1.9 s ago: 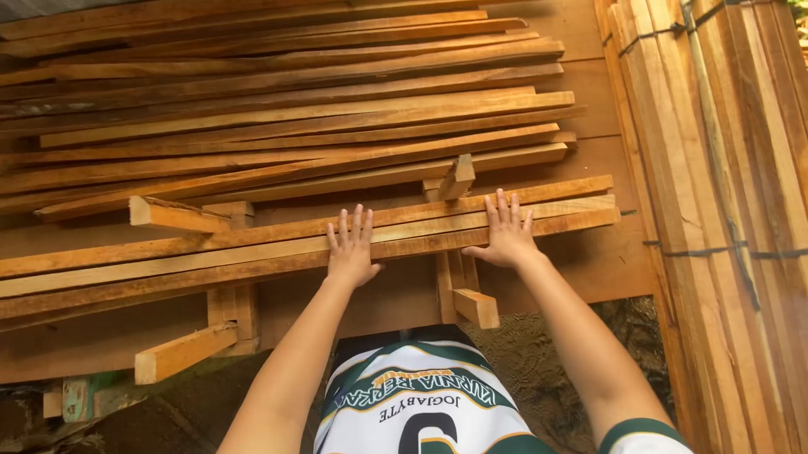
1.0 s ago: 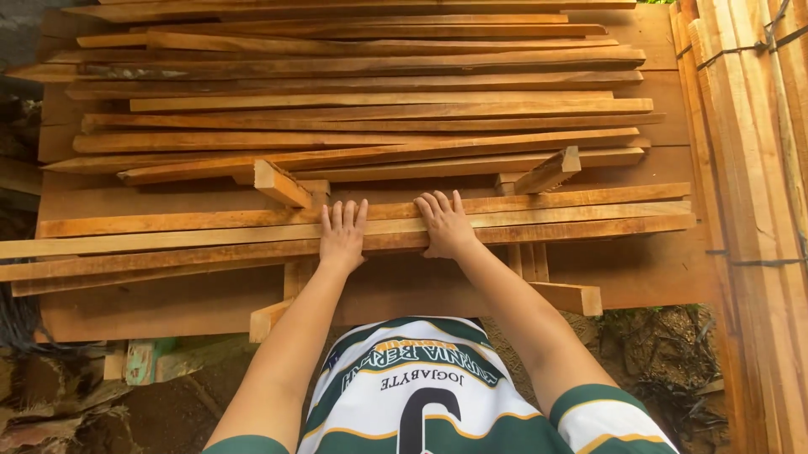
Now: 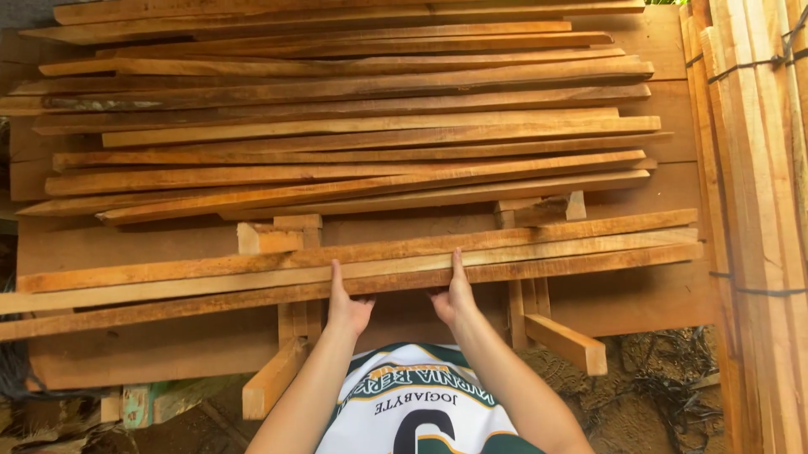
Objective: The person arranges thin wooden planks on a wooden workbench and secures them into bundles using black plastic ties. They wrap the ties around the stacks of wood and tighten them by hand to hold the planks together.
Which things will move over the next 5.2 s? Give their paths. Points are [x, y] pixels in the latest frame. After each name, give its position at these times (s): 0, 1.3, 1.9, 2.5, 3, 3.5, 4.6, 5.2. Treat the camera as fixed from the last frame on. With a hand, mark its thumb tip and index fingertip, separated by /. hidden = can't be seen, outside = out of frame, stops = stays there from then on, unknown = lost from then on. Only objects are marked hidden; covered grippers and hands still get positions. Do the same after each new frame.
stack of thin wooden planks: [360, 270] [346, 266] [336, 286] [339, 290] [355, 296] [349, 306] [304, 282] [305, 282]
left hand: [331, 246]/[348, 273] [321, 248]/[334, 269] [336, 270]/[350, 288] [345, 275]/[357, 292] [343, 280]/[355, 298] [341, 292]/[355, 308] [208, 287]/[238, 284] [203, 293]/[240, 290]
right hand: [457, 241]/[451, 262] [356, 270]/[379, 248] [370, 287]/[389, 267] [374, 295]/[392, 269] [384, 332]/[382, 265] [412, 332]/[394, 275] [214, 284]/[258, 272] [230, 275]/[266, 274]

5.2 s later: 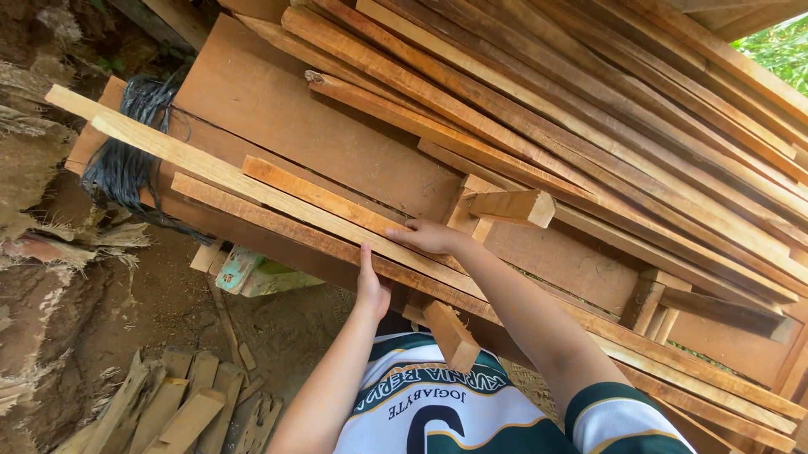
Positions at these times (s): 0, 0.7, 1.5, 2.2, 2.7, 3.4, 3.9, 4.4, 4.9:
stack of thin wooden planks: [463, 282] [467, 284] [470, 284] [471, 284] [471, 285] [470, 286] [469, 284] [467, 280] [481, 289]
left hand: [363, 240]/[375, 245] [356, 235]/[358, 243] [358, 240]/[356, 245] [411, 235]/[388, 215] [379, 240]/[315, 230] [363, 242]/[340, 245] [367, 242]/[344, 242] [364, 237]/[343, 241] [412, 253]/[402, 235]
right hand: [391, 233]/[409, 244] [392, 238]/[410, 243] [395, 241]/[417, 244] [412, 226]/[419, 233] [402, 237]/[413, 244] [369, 221]/[388, 228] [361, 214]/[376, 223] [366, 218]/[376, 214] [457, 247]/[455, 240]

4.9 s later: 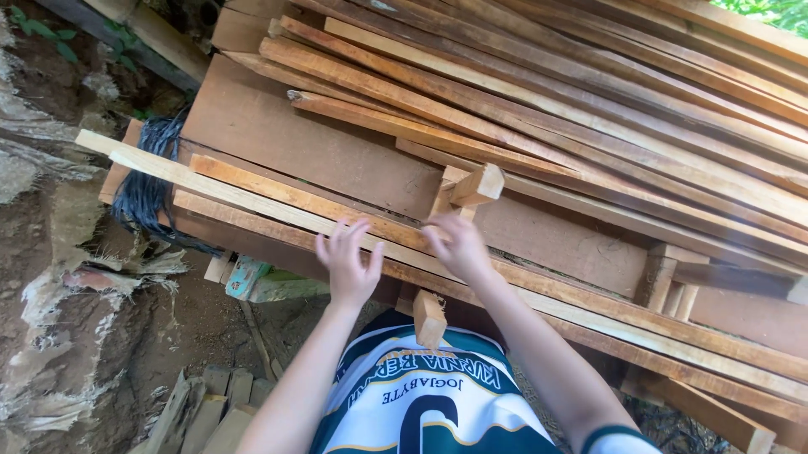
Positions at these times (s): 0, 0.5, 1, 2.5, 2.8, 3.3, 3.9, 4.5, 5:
stack of thin wooden planks: [454, 271] [466, 281] [454, 282] [466, 294] [465, 290] [467, 297] [482, 305] [491, 309] [483, 318]
left hand: [384, 241]/[373, 225] [397, 227]/[372, 212] [371, 215]/[336, 204] [444, 252]/[433, 233] [438, 270]/[418, 244] [429, 310]/[427, 253] [578, 342]/[558, 288] [555, 349]/[553, 299] [474, 294]/[463, 305]
right hand: [426, 231]/[426, 226] [488, 269]/[507, 268] [484, 272]/[502, 268] [502, 291]/[515, 293] [503, 290]/[517, 290] [515, 346]/[532, 289] [567, 362]/[570, 359] [632, 341]/[573, 334] [478, 307]/[490, 292]

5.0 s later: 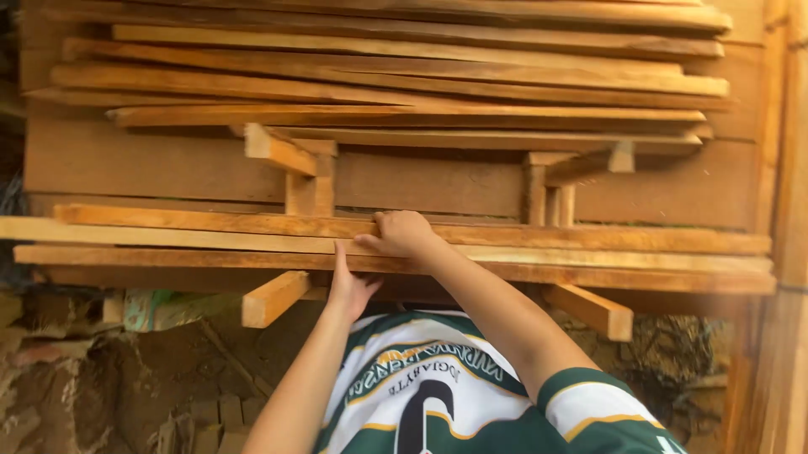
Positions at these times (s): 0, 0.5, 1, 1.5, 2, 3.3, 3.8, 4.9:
stack of thin wooden planks: [353, 247] [361, 240] [356, 238] [360, 215] [359, 215] [345, 205] [347, 204] [354, 195]
left hand: [335, 228]/[359, 245] [359, 226]/[372, 244] [371, 217]/[385, 233] [372, 190]/[389, 207] [419, 248]/[417, 187] [179, 227]/[155, 215] [202, 189]/[239, 199] [175, 214]/[231, 199]
right hand: [358, 240]/[382, 225] [377, 238]/[395, 215] [408, 230]/[423, 214] [408, 210]/[426, 184] [482, 242]/[475, 183] [242, 214]/[233, 178] [216, 186]/[263, 184] [211, 188]/[251, 166]

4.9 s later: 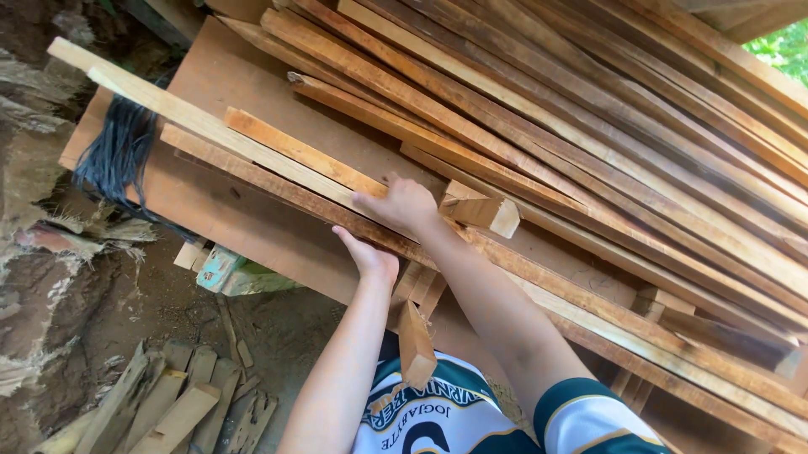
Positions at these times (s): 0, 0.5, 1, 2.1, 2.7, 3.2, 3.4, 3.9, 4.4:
black plastic tie: hidden hidden hidden hidden [133, 157] [174, 145] [319, 163] [454, 213] [434, 240]
left hand: [324, 216]/[359, 213] [338, 237]/[346, 245] [175, 238]/[180, 236] [148, 163]/[152, 160] [129, 176]/[131, 172] [155, 206]/[151, 175] [164, 227]/[132, 173] [347, 227]/[356, 227] [390, 246]/[392, 235]
right hand: [355, 199]/[386, 187] [361, 197]/[385, 180] [209, 205]/[212, 195] [141, 157]/[150, 155] [125, 154]/[149, 153] [161, 137]/[170, 145] [305, 150]/[313, 150] [418, 172]/[421, 173] [397, 160]/[420, 185]

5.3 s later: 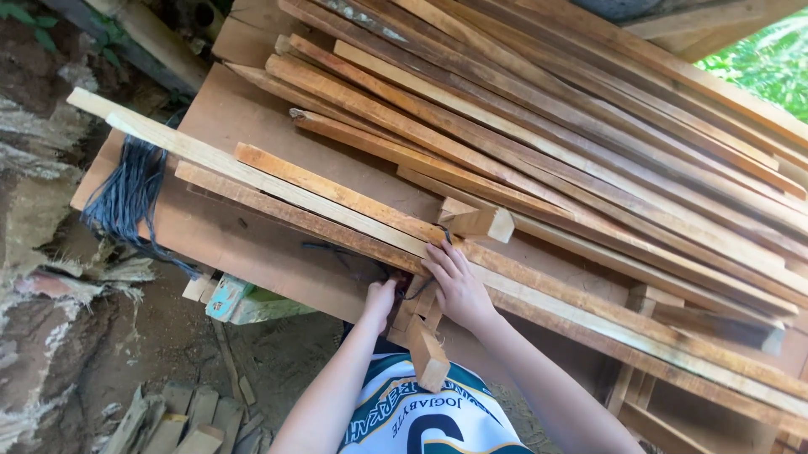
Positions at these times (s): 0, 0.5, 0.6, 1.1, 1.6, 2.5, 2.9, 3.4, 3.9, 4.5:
black plastic tie: [427, 275] [426, 273] [427, 274] [416, 275] [335, 223] [382, 224] [404, 236] [399, 232] [397, 234] [390, 235]
left hand: [398, 276]/[395, 284] [357, 299]/[365, 289] [350, 295]/[361, 286] [369, 283]/[382, 266] [382, 244]/[397, 245] [434, 206]/[437, 213] [438, 201]/[428, 210] [407, 238]/[402, 229] [401, 228]/[402, 228] [393, 225]/[395, 224]
right hand: [444, 285]/[424, 261] [438, 270]/[429, 265] [438, 271]/[431, 270] [436, 277]/[435, 295] [331, 250]/[321, 206] [412, 234]/[404, 223] [413, 225]/[405, 230] [406, 214]/[409, 226] [412, 227]/[400, 215] [401, 228]/[399, 222]

